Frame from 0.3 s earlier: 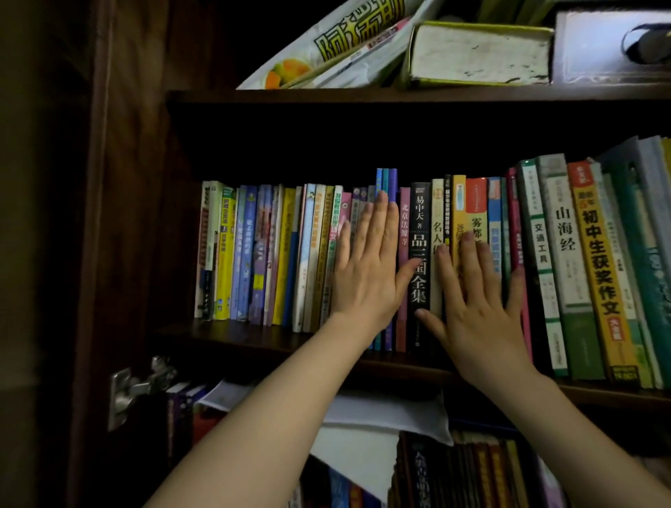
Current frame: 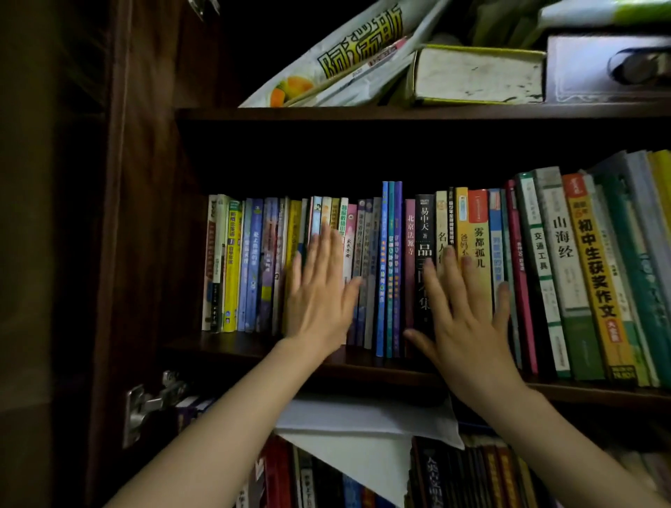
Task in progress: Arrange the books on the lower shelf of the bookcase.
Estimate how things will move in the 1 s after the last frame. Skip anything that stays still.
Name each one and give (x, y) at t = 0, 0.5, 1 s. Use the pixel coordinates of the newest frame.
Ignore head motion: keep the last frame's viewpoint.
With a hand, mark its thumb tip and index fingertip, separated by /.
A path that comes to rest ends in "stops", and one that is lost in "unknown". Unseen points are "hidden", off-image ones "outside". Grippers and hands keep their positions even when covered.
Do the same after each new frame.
left hand: (360, 274)/(333, 228) (331, 284)/(309, 234) (320, 293)/(317, 247)
right hand: (400, 324)/(427, 262) (365, 314)/(382, 256) (367, 319)/(385, 265)

